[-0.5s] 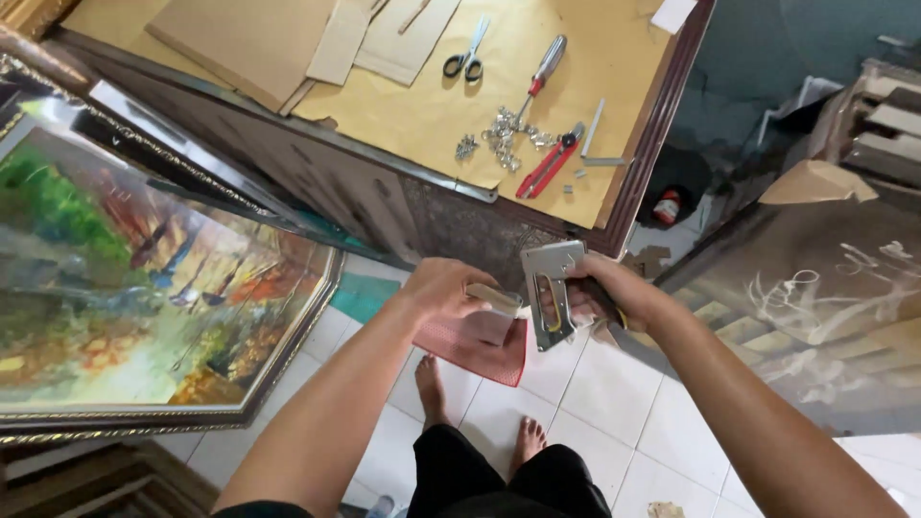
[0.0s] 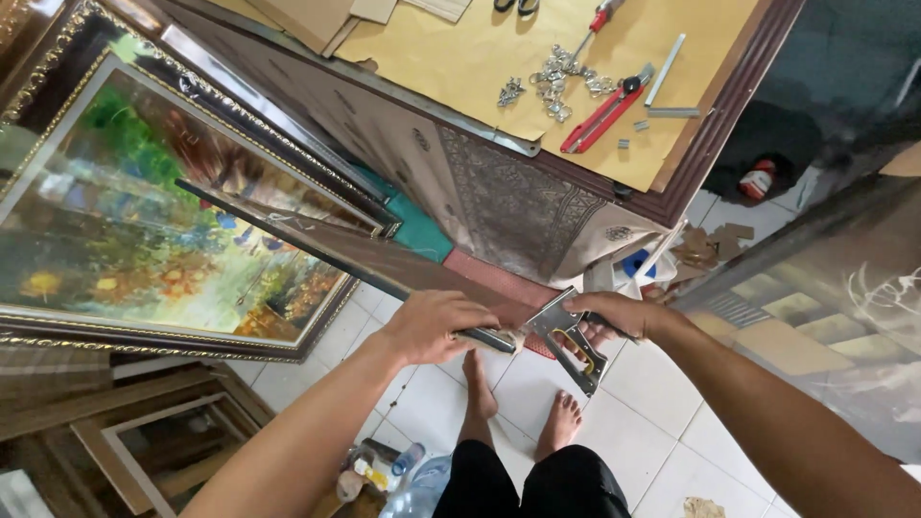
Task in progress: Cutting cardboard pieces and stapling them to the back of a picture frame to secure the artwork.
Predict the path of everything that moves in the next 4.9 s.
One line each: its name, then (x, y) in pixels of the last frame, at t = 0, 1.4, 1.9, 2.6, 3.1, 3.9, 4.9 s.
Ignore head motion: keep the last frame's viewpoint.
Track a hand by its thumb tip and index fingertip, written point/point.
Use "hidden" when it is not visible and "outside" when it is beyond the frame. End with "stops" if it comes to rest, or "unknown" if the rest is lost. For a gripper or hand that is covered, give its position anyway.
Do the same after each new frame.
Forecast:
metal staple gun: (570, 341) (527, 369) (523, 318) (565, 265) (510, 200) (552, 101) (545, 77)
thin dark picture frame with brown backing: (367, 268) (356, 300) (352, 295) (351, 228) (331, 171) (352, 144) (352, 144)
left hand: (475, 344)/(495, 326) (431, 385)/(471, 374) (444, 381)/(467, 362) (489, 306)/(488, 278) (435, 93)/(498, 122) (540, 138)/(521, 132) (530, 126)/(511, 125)
right hand: (567, 296)/(562, 316) (501, 350)/(518, 365) (529, 338)/(525, 325) (568, 246)/(556, 252) (487, 158)/(506, 126) (661, 15)/(646, 53) (634, 106)/(632, 113)

